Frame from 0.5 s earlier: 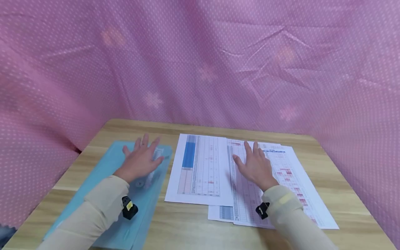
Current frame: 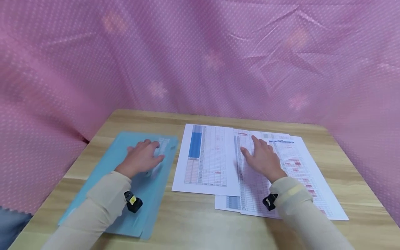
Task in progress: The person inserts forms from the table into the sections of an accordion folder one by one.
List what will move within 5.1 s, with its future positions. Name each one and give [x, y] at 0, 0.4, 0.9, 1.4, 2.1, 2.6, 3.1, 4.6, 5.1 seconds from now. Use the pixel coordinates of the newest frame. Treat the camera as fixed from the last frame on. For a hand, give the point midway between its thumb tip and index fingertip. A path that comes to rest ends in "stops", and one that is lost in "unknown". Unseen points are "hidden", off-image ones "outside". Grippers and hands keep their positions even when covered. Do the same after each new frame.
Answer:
left hand: [158, 150] [157, 157] [158, 162] [158, 163] [156, 167] [157, 167] [157, 166] [157, 166] [152, 165]
right hand: [244, 141] [244, 143] [244, 145] [244, 147] [237, 156] [234, 155] [231, 161] stops

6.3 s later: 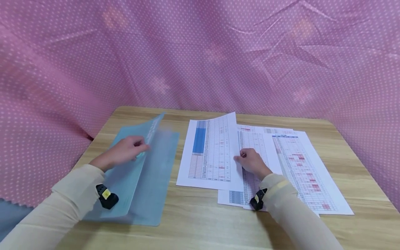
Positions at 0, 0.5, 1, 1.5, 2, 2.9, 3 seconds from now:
light blue accordion folder: [122, 167] [118, 166] [117, 165] [117, 165] [117, 165] [117, 161] [117, 161]
form with bright blue and pink column: [212, 151] [214, 153] [212, 153] [215, 149] [218, 146] [204, 145] [203, 145]
left hand: [143, 148] [140, 146] [139, 146] [138, 145] [139, 146] [137, 143] [137, 142]
right hand: [233, 158] [234, 157] [233, 154] [235, 150] [239, 146] [229, 143] [227, 143]

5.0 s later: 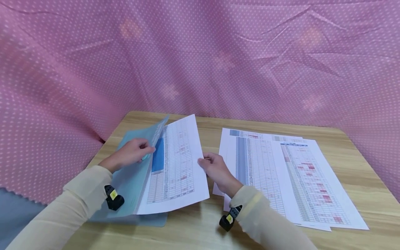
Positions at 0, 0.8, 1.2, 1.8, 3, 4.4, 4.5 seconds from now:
form with bright blue and pink column: [175, 165] [161, 164] [154, 164] [154, 165] [155, 166] [157, 169] [157, 169]
right hand: [195, 158] [179, 159] [170, 161] [164, 163] [154, 164] [187, 162] [197, 161]

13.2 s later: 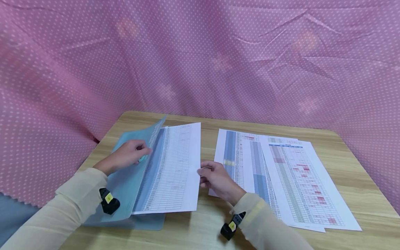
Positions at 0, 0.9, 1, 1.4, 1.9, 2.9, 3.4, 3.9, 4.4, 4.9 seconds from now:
form with long gray-blue column: [169, 168] [154, 169] [152, 169] [149, 170] [147, 171] [149, 173] [151, 172] stops
right hand: [194, 169] [168, 167] [167, 167] [165, 169] [161, 168] [149, 170] [153, 168] [182, 165] [217, 160] [254, 160]

